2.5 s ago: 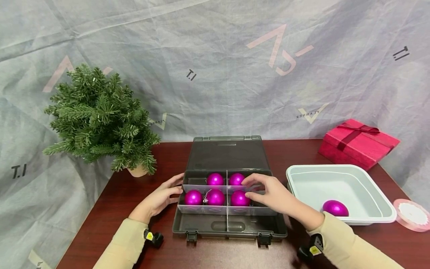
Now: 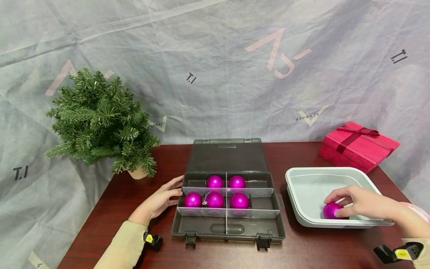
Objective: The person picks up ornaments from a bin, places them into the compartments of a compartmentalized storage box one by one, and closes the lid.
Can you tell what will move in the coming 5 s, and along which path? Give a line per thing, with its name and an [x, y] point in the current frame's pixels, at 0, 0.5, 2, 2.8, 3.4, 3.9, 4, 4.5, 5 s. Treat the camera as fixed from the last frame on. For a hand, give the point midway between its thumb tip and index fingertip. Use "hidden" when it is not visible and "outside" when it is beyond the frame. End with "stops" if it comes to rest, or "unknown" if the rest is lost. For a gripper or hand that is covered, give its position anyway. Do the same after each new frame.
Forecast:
magenta ball ornament: [333, 211] [330, 207] [295, 181] [270, 189] [265, 197] [263, 199] stops
right hand: [333, 209] [330, 202] [299, 178] [271, 186] [264, 196] [260, 200] [260, 200] [263, 186] [271, 162]

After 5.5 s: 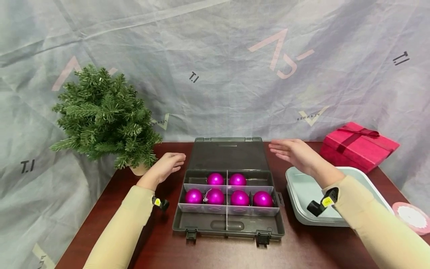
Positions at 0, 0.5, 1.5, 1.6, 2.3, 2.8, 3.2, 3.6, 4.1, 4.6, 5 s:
translucent gray storage box lid: [228, 154] [228, 154] [228, 153] [228, 152] [229, 148] [228, 144] [228, 142] [228, 142] [228, 150] [229, 161] [229, 174]
left hand: [187, 156] [192, 147] [193, 147] [193, 147] [190, 143] [188, 140] [186, 139] [183, 140] [177, 145] [174, 157] [174, 173]
right hand: [276, 141] [274, 142] [272, 148] [272, 148] [272, 144] [275, 140] [277, 140] [279, 142] [286, 145] [288, 165] [293, 178]

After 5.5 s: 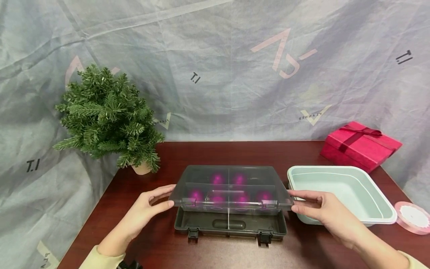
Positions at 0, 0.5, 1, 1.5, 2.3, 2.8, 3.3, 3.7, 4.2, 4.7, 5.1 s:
translucent gray storage box lid: [231, 188] [231, 198] stops
left hand: [178, 194] [182, 213] [182, 213] [207, 212] [260, 235] [260, 236] [260, 236] [260, 236] [260, 236] [259, 237] [234, 228]
right hand: [293, 199] [288, 220] [287, 223] [295, 232] [279, 242] [278, 240] [276, 248] [274, 232] stops

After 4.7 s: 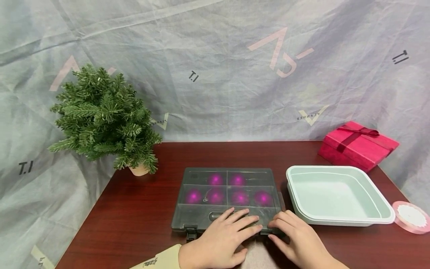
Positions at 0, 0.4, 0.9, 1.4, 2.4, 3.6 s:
left hand: [258, 238] [232, 229] [190, 227] [181, 230] stops
right hand: [270, 233] [270, 233] [268, 231] [241, 244] [201, 246] [193, 236]

